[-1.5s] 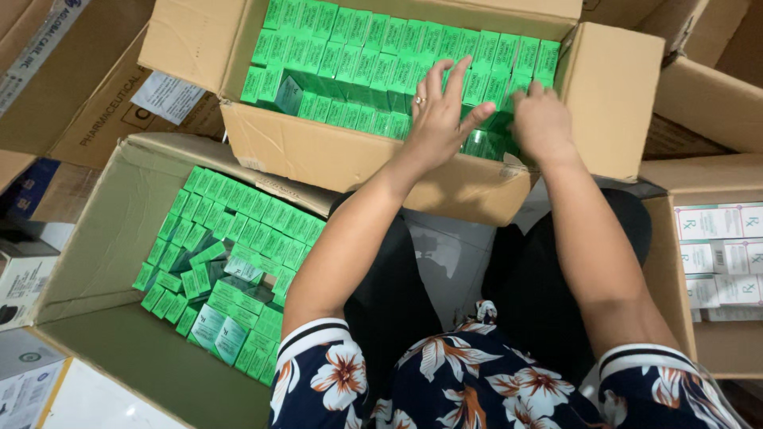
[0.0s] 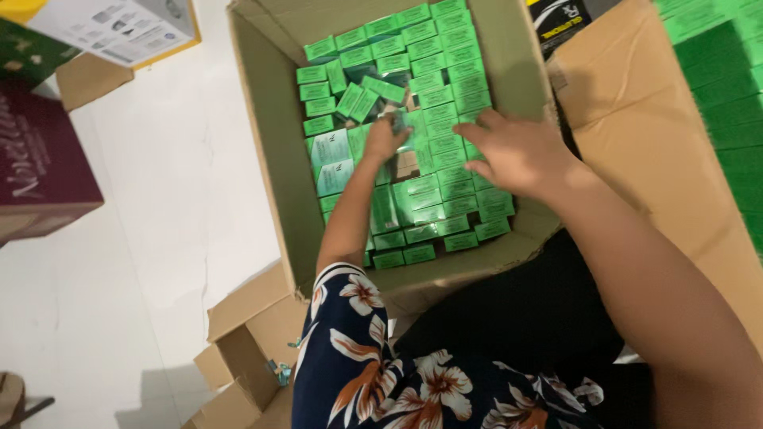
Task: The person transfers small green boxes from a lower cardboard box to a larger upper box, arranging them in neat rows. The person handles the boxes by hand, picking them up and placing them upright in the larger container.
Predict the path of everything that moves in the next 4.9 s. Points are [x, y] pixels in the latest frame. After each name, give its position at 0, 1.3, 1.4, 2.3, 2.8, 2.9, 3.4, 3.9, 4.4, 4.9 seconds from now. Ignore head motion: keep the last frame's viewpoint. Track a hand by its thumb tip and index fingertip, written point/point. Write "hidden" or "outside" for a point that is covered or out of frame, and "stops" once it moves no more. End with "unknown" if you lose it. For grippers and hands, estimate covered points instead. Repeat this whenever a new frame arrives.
small green medicine box: hidden [423, 71] [463, 65] outside outside outside outside outside outside outside
small green medicine box: hidden [413, 123] [436, 134] outside outside outside outside outside outside outside
left hand: [412, 131]/[395, 117] [400, 82]/[397, 34] [427, 80]/[429, 17] outside outside outside outside outside outside outside
right hand: [472, 166]/[459, 127] [508, 120]/[513, 70] [557, 97]/[565, 49] outside outside outside outside outside outside outside

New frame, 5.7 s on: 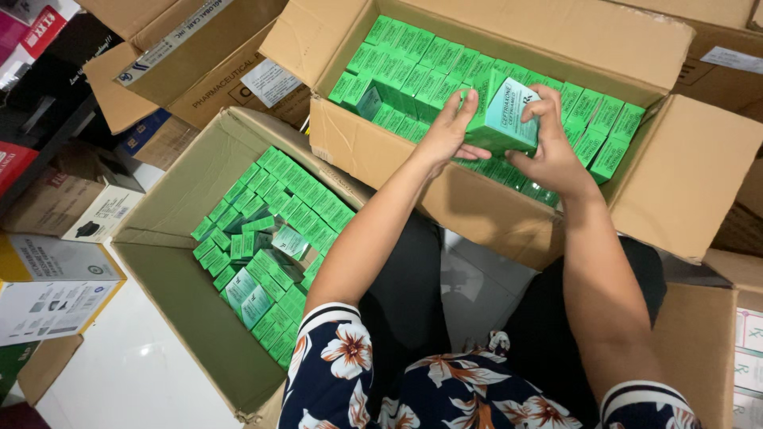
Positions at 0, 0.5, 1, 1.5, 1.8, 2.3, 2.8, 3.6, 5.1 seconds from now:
small green medicine box: [509, 111] [431, 107] [392, 110] [389, 102] [388, 108] hidden hidden hidden hidden
small green medicine box: [482, 119] [411, 89] [380, 107] [374, 95] [374, 98] hidden hidden hidden hidden
pair of green medicine boxes: [242, 245] [242, 245] [242, 245] [242, 245] [242, 245] [242, 245] [242, 245] [242, 245] [566, 116]
left hand: [472, 91]/[472, 91] [432, 102]/[384, 57] [397, 90]/[374, 79] [404, 111]/[363, 73] [358, 66]/[332, 100] [403, 75]/[359, 63] [248, 236]/[232, 236] [305, 226]/[292, 221] [536, 125]/[550, 56]
right hand: [509, 154]/[525, 117] [507, 158]/[516, 116] [511, 161]/[507, 123] [509, 162]/[503, 125] [505, 166]/[499, 129] [501, 157]/[492, 122] [404, 146]/[398, 124] [315, 222]/[298, 212] [570, 165]/[587, 109]

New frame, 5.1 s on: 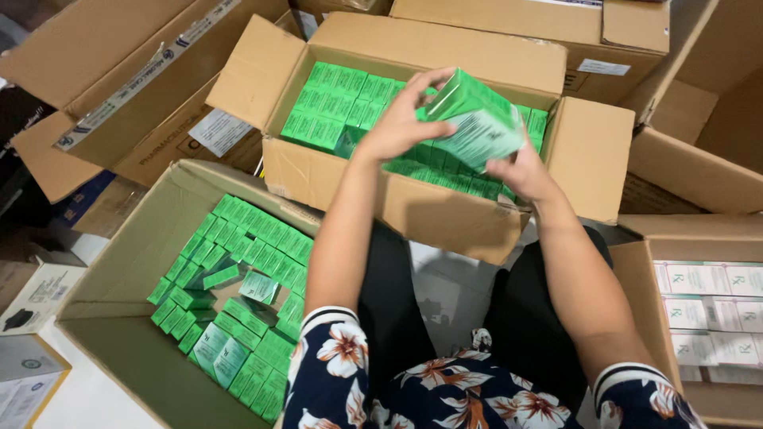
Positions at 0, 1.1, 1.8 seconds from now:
left hand: [453, 131]/[452, 74] [460, 109]/[449, 77] [463, 109]/[453, 81]
right hand: [490, 164]/[494, 116] [496, 132]/[452, 140] [500, 131]/[454, 138]

